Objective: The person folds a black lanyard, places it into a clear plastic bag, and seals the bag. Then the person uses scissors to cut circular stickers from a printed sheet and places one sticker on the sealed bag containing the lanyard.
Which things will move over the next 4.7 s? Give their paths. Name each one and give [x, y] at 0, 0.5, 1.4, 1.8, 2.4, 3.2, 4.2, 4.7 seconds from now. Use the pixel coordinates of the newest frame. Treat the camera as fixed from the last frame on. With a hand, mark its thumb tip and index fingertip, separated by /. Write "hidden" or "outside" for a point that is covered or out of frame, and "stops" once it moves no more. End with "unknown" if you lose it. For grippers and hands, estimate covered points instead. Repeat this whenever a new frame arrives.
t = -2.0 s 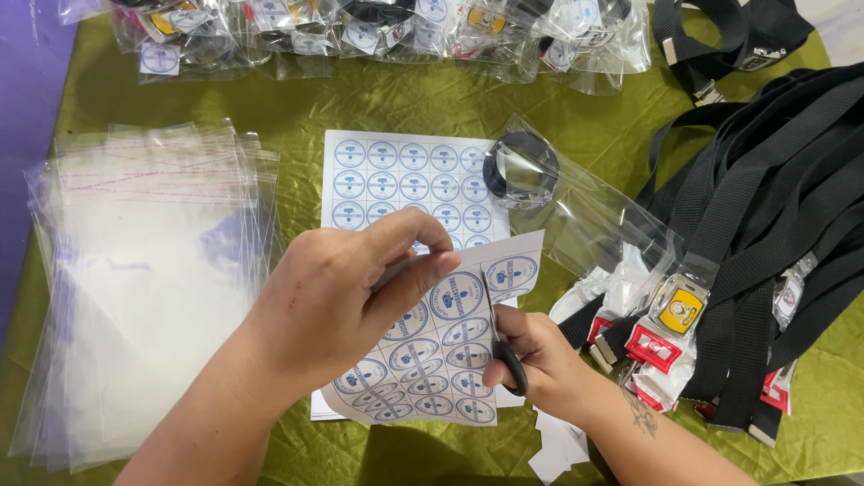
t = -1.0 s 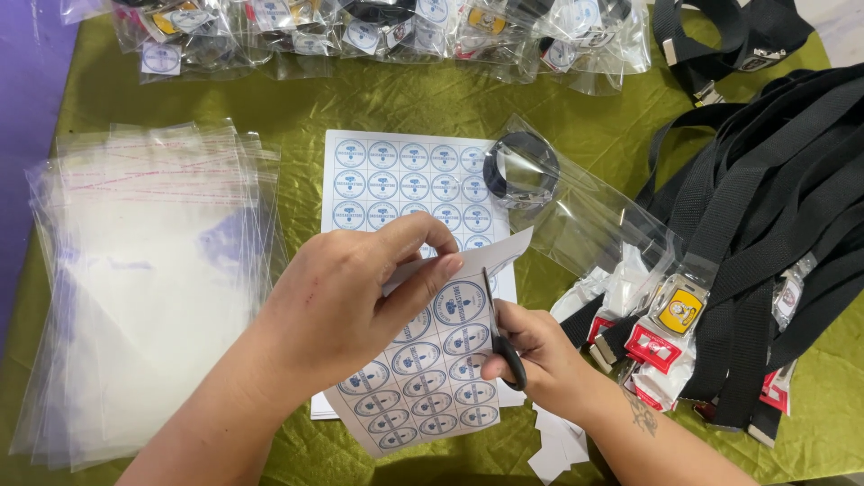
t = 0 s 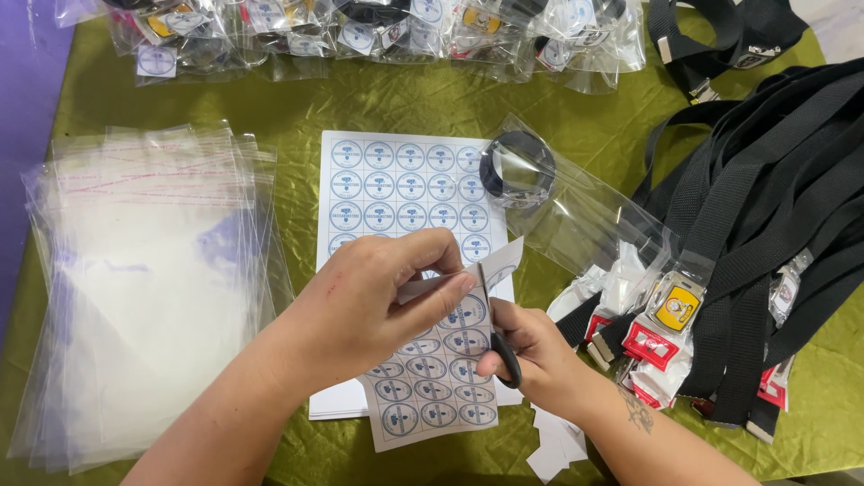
black-handled scissors: [495, 335] [538, 284] [590, 268] [577, 258] [531, 265] [545, 261] [592, 258] [570, 255]
partly cut sticker sheet: [427, 359] [396, 347] [381, 251] stops
strip of round stickers: hidden [463, 260] [469, 203] [405, 185] [416, 278] [437, 248] [491, 277] [410, 286]
left hand: [470, 286]/[446, 299] [433, 235]/[402, 244] [469, 207]/[451, 198] [410, 206]/[404, 205] [456, 287]/[453, 280] [464, 321]/[460, 311] [514, 360]/[497, 280] [434, 284]/[450, 301]
right hand: [485, 362]/[490, 348] [523, 311]/[508, 308] [565, 281]/[549, 274] [521, 263]/[539, 251] [485, 285]/[501, 267] [560, 282]/[496, 263] [547, 256]/[546, 260] [526, 261]/[529, 261]

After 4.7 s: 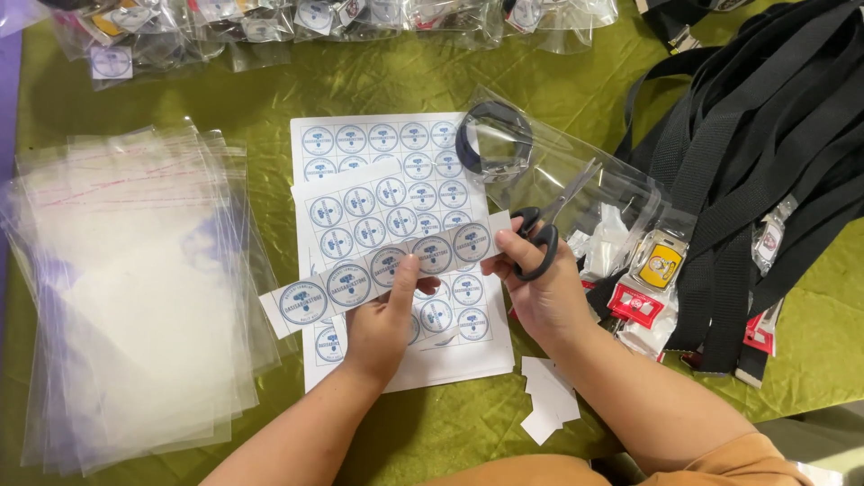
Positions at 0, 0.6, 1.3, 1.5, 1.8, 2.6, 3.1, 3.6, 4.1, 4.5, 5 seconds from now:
black-handled scissors: [545, 224] [483, 269] [441, 308] [443, 310] [442, 306] [442, 306] [443, 306] [441, 304] stops
strip of round stickers: [389, 270] [345, 267] [333, 275] [340, 279] [343, 283] [343, 284] [344, 284] [343, 284] [338, 284] stops
left hand: [410, 266]/[430, 281] [391, 256]/[406, 248] [382, 262]/[381, 269] [387, 265]/[380, 285] [394, 267]/[386, 285] stops
right hand: [502, 235]/[507, 234] [453, 284]/[446, 284] [435, 345]/[421, 329] [439, 343]/[422, 327] [438, 339]/[425, 328] [439, 336]/[424, 328] [440, 337]/[419, 320] [437, 337]/[426, 326] [432, 333]/[432, 334] stops

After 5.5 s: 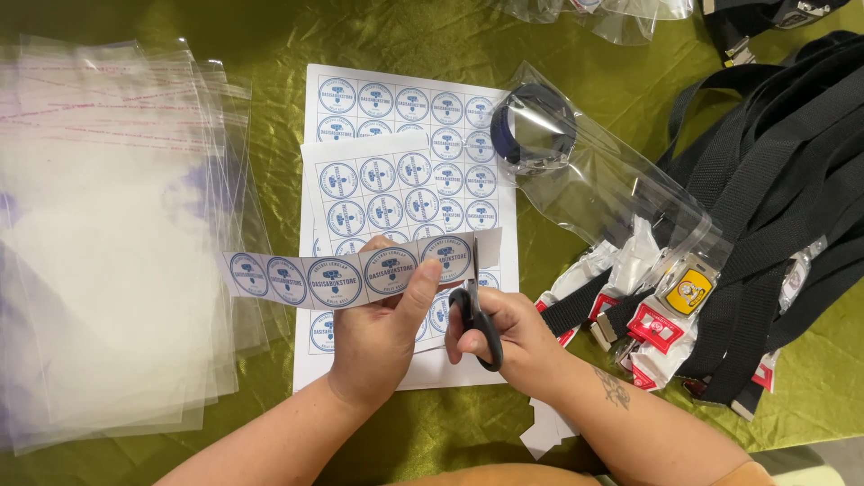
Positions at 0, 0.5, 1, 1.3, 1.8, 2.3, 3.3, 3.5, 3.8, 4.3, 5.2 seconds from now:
black-handled scissors: [474, 300] [476, 297] [471, 300] [469, 302] [562, 248] [474, 302] [566, 252] [505, 282] [462, 318] [469, 318] [470, 313]
strip of round stickers: [362, 275] [368, 275] [361, 261] [361, 251] [335, 240] [315, 225] [394, 274] [351, 254] [344, 253] [375, 268] [380, 267]
left hand: [431, 267]/[415, 281] [434, 263]/[418, 282] [429, 255]/[449, 272] [424, 259]/[427, 236] [395, 221]/[415, 212] [382, 207]/[412, 213] [459, 267]/[457, 261] [408, 240]/[416, 229] [407, 246]/[400, 208] [442, 268]/[411, 221] [454, 271]/[416, 228]
right hand: [463, 339]/[455, 344] [460, 331]/[461, 334] [458, 334]/[461, 344] [448, 338]/[451, 346] [520, 262]/[515, 266] [456, 336]/[473, 317] [508, 260]/[524, 253] [467, 322]/[467, 297] [457, 385]/[435, 350] [463, 372]/[436, 337] [458, 358]/[438, 329]

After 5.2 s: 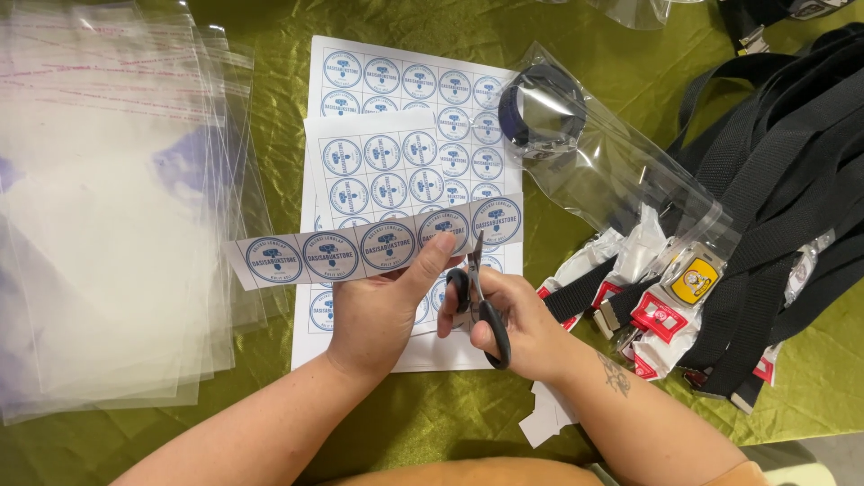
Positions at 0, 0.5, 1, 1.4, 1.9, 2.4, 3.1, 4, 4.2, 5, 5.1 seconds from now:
strip of round stickers: [383, 246] [382, 245] [380, 245] [380, 248] [387, 251] [387, 250] [374, 232] [382, 252] [408, 285] [408, 308] [408, 308]
single cut sticker: hidden hidden hidden hidden hidden hidden hidden [485, 227] [504, 254] [658, 201] [643, 186]
left hand: [459, 250]/[420, 207] [460, 247]/[425, 200] [449, 245]/[418, 199] [447, 244]/[415, 199] [450, 248]/[416, 201] [449, 247]/[414, 201] [438, 233]/[418, 193] [460, 235]/[442, 204] [489, 252]/[467, 217] [476, 256]/[497, 292] [487, 269]/[498, 296]
right hand: [463, 337]/[441, 310] [461, 330]/[443, 313] [454, 323]/[449, 318] [450, 318]/[449, 319] [454, 316]/[448, 319] [452, 314]/[451, 320] [446, 307]/[449, 319] [548, 234]/[522, 220] [520, 254]/[513, 242] [676, 217]/[667, 205] [660, 202]/[649, 193]

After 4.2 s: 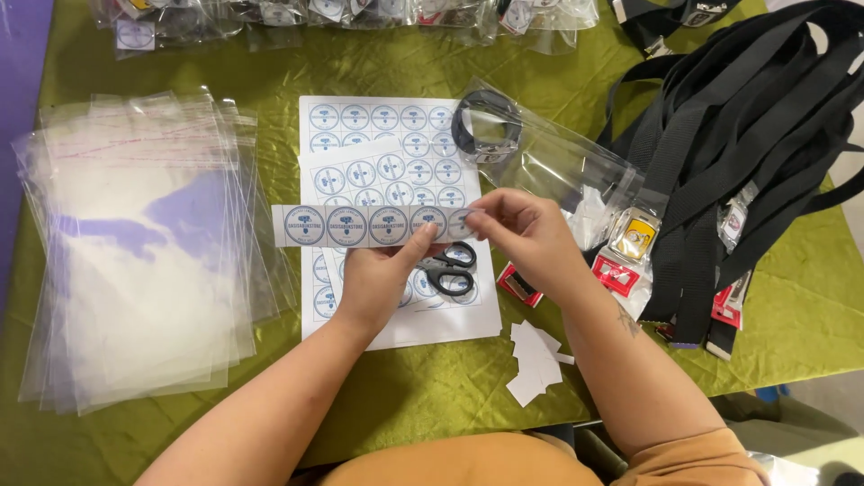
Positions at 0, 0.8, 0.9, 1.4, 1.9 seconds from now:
single cut sticker: [460, 223] [581, 169] [567, 160] [498, 132] [476, 117]
left hand: [446, 220]/[431, 204] [437, 225]/[460, 255] [447, 234]/[462, 258] [522, 243]/[509, 213] [533, 225]/[525, 173]
right hand: [469, 216]/[464, 211] [596, 177]/[590, 171] [581, 168]/[575, 165] [510, 144]/[509, 136] [487, 123]/[489, 119]

